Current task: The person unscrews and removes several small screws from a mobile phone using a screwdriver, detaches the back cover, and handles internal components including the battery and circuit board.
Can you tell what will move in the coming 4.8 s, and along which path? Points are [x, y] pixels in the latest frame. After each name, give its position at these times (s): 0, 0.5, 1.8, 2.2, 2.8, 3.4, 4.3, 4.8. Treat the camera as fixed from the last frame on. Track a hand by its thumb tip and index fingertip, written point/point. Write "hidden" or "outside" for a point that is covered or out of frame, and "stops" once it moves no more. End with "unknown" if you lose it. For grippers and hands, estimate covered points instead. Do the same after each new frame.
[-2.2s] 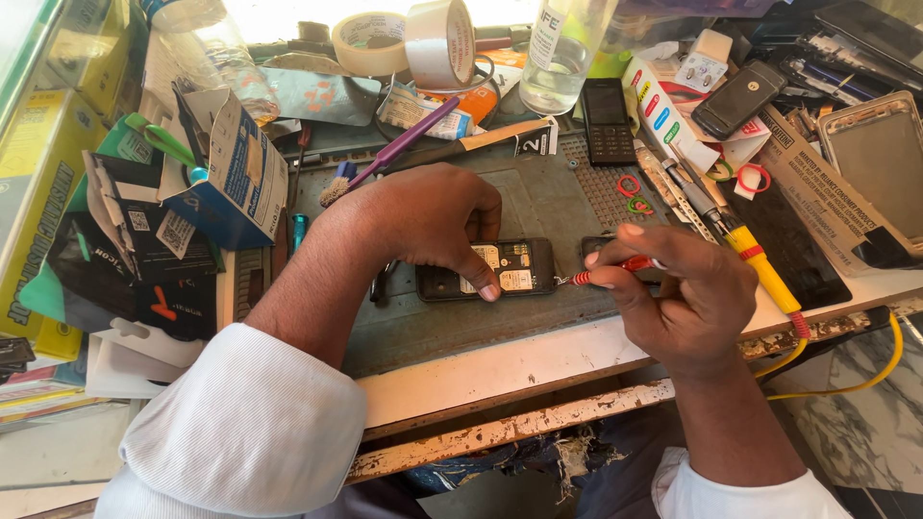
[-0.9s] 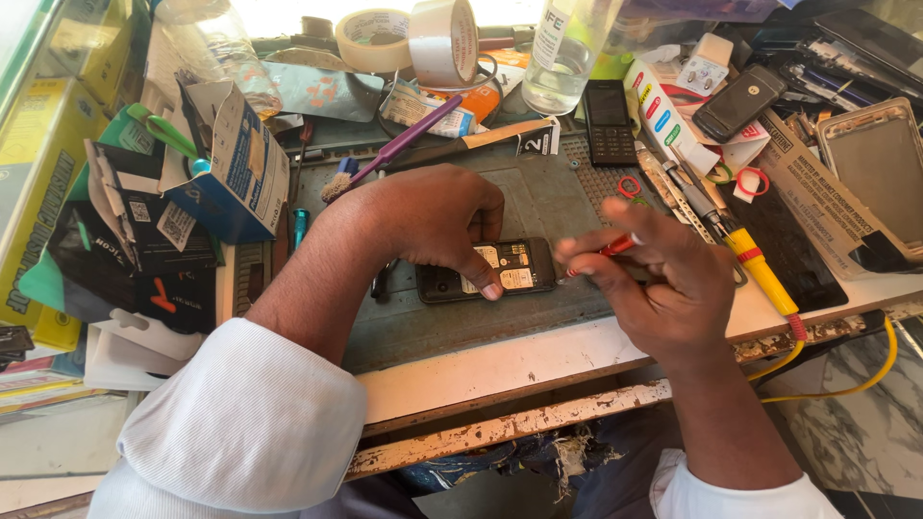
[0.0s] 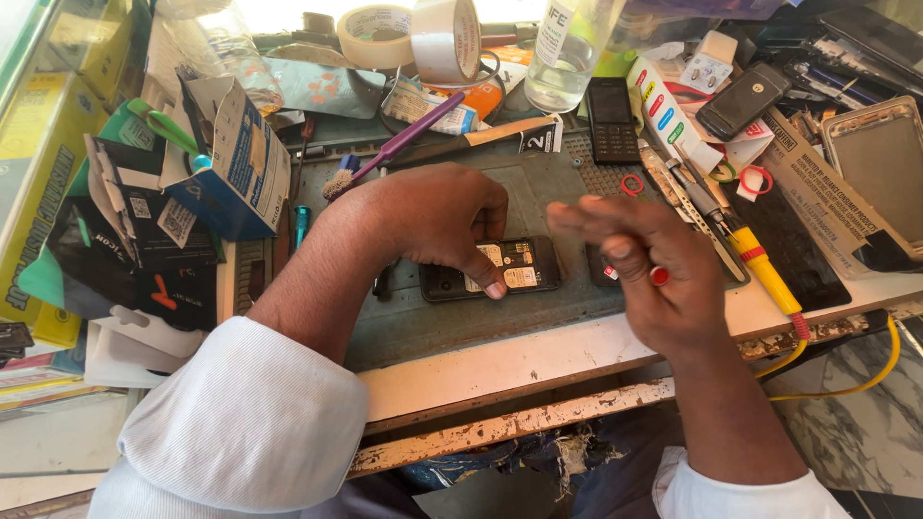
red precision screwdriver: [635, 274] [628, 238] [651, 204] [670, 192] [679, 181] [611, 232] [603, 248] [598, 250]
left hand: [492, 304]/[483, 240] [493, 302]/[486, 240] [547, 207]/[540, 197] [521, 201]/[516, 198] [538, 172]/[545, 152] [499, 310]/[493, 239] [496, 310]/[493, 243] [492, 318]/[484, 252]
right hand: [607, 237]/[591, 199] [703, 200]/[650, 182] [717, 182]/[666, 193] [730, 176]/[685, 186] [675, 178]/[691, 170] [603, 235]/[647, 173] [586, 255]/[621, 199] [577, 265]/[586, 207]

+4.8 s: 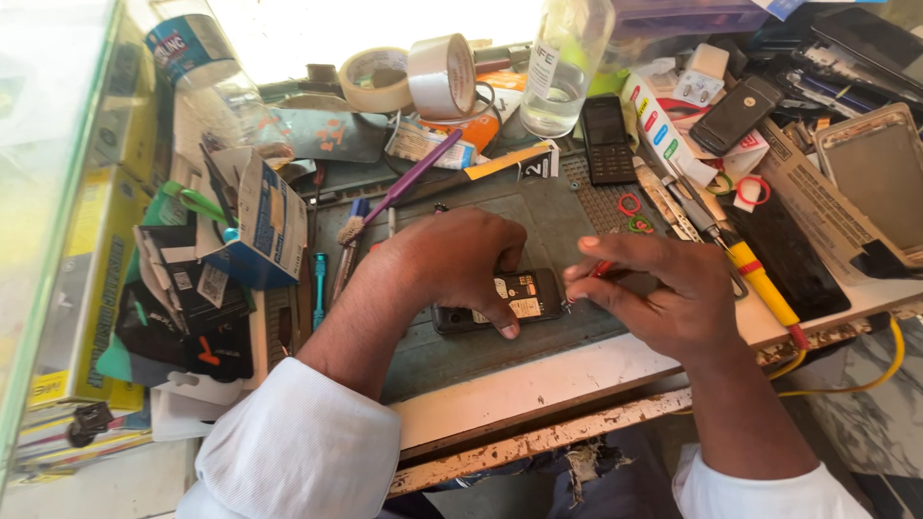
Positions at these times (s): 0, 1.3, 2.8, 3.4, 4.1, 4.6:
red precision screwdriver: [600, 271] [639, 269] [633, 246] [627, 264] [620, 268] [610, 263]
left hand: [504, 338]/[493, 274] [498, 356]/[509, 294] [502, 348]/[524, 276] [498, 352]/[525, 283] stops
right hand: [581, 284]/[585, 233] [634, 279]/[667, 208] [613, 257]/[659, 194] [613, 278]/[646, 215] [582, 285]/[630, 233] [584, 273]/[608, 220]

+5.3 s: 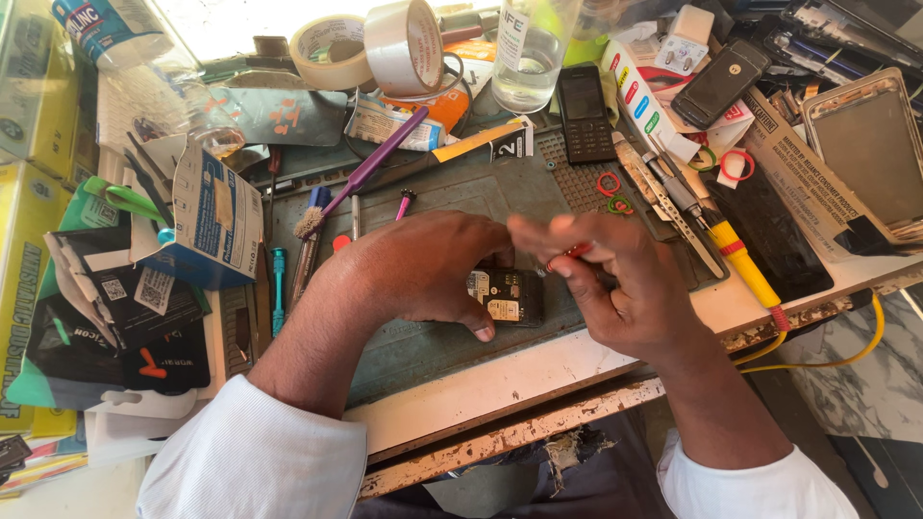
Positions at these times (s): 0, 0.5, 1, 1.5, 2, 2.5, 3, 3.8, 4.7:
red precision screwdriver: [574, 252] [582, 247] [592, 242] [588, 249] [594, 245] [600, 245] [600, 244] [598, 245] [608, 241]
right hand: [554, 263]/[561, 223] [568, 259]/[591, 202] [576, 252]/[597, 187] [570, 271]/[605, 190] [584, 264]/[613, 189] [594, 257]/[622, 186] [583, 259]/[615, 185] [581, 264]/[620, 176] [595, 257]/[636, 179]

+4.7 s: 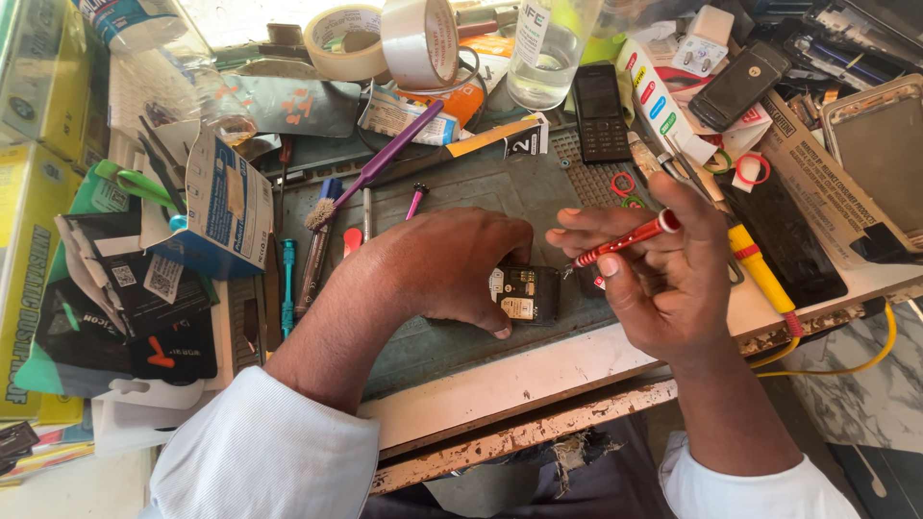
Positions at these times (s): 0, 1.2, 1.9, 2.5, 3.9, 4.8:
red precision screwdriver: [623, 241] [615, 245] [627, 230] [608, 180] [570, 201] [545, 224]
left hand: [497, 338]/[512, 265] [503, 338]/[517, 265] [509, 338]/[522, 264] [509, 256]/[510, 239] [461, 285]/[450, 260] [462, 286]/[451, 262]
right hand: [608, 257]/[655, 179] [601, 260]/[647, 185] [605, 245]/[660, 191] [587, 196]/[641, 124] [556, 219]/[589, 148] [532, 236]/[540, 178]

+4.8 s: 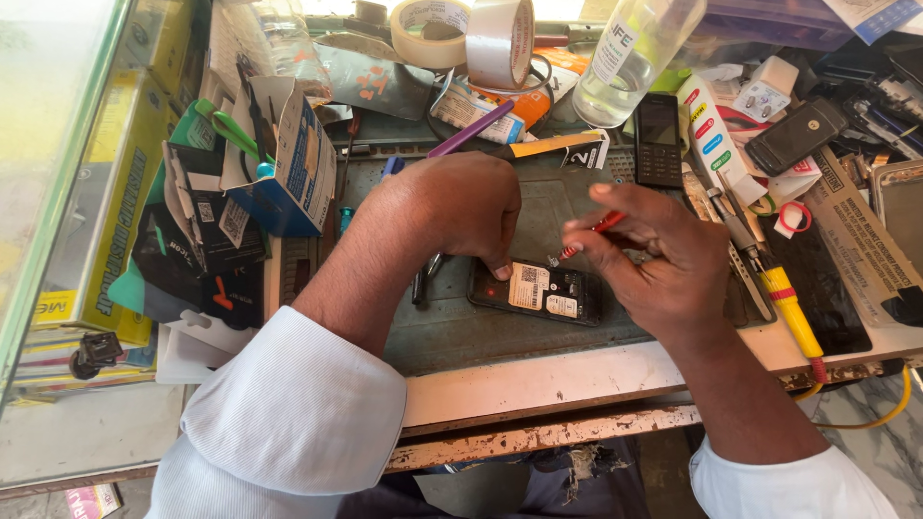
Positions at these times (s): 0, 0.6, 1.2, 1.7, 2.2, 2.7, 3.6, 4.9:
red precision screwdriver: [593, 232] [594, 238] [594, 240] [598, 235] [602, 238] [595, 240] [647, 210] [659, 206]
left hand: [493, 280]/[486, 255] [494, 280]/[487, 254] [495, 280]/[488, 256] [496, 280]/[491, 255] [498, 280]/[493, 253] [498, 281]/[495, 253] [546, 279]/[545, 257] [524, 270]/[523, 247]
right hand: [575, 243]/[599, 187] [586, 253]/[600, 188] [585, 258]/[598, 193] [584, 250]/[604, 178] [586, 257]/[607, 179] [587, 256]/[615, 180] [633, 217]/[706, 141] [641, 211]/[717, 141]

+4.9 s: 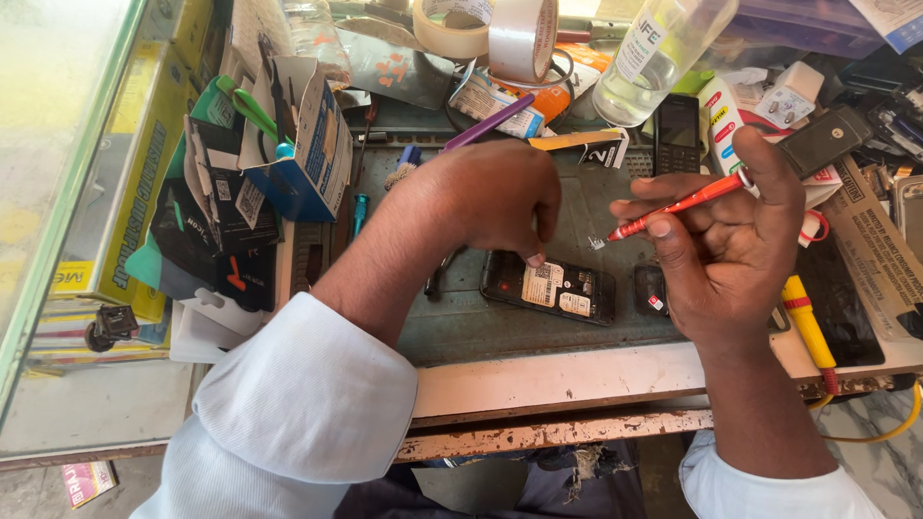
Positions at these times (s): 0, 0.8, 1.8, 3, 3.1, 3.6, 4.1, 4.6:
red precision screwdriver: [675, 208] [653, 248] [693, 227] [609, 310] [599, 315] [585, 313] [571, 320] [573, 318]
black phone with open back and white labels: [548, 288] [550, 289] [555, 292] [571, 296] stops
left hand: [533, 266]/[533, 243] [504, 304]/[506, 258] [528, 295]/[519, 263] [558, 299]/[523, 270] [560, 305]/[525, 272] [554, 307]/[527, 273] [554, 306]/[525, 274] [536, 286]/[524, 269]
right hand: [656, 212]/[738, 143] [634, 261]/[699, 185] [671, 234]/[752, 178] [604, 324]/[653, 256] [587, 333]/[620, 272] [568, 333]/[595, 269] [564, 334]/[583, 287] [561, 333]/[564, 273]

